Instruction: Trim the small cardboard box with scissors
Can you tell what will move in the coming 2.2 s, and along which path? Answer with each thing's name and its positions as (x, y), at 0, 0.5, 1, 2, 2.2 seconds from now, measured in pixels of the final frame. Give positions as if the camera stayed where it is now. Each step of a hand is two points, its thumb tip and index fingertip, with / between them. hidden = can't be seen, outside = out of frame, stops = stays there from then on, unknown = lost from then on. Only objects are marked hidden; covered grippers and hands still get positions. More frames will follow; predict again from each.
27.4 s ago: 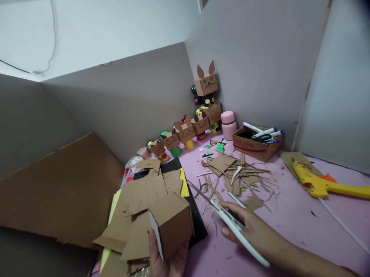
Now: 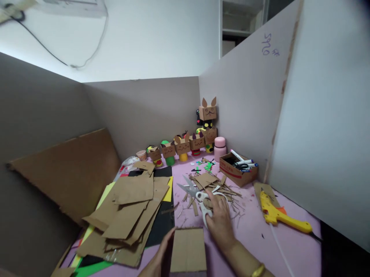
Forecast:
white-handled scissors: (201, 198) (214, 201) (201, 203) (203, 198) (205, 198)
left hand: outside/(178, 230) (175, 207)/(174, 197) (171, 200)/(170, 193) (178, 205)/(180, 206) (178, 203)/(181, 205)
right hand: (210, 213)/(205, 191) (227, 211)/(218, 191) (214, 210)/(202, 193) (216, 206)/(207, 189) (216, 207)/(206, 189)

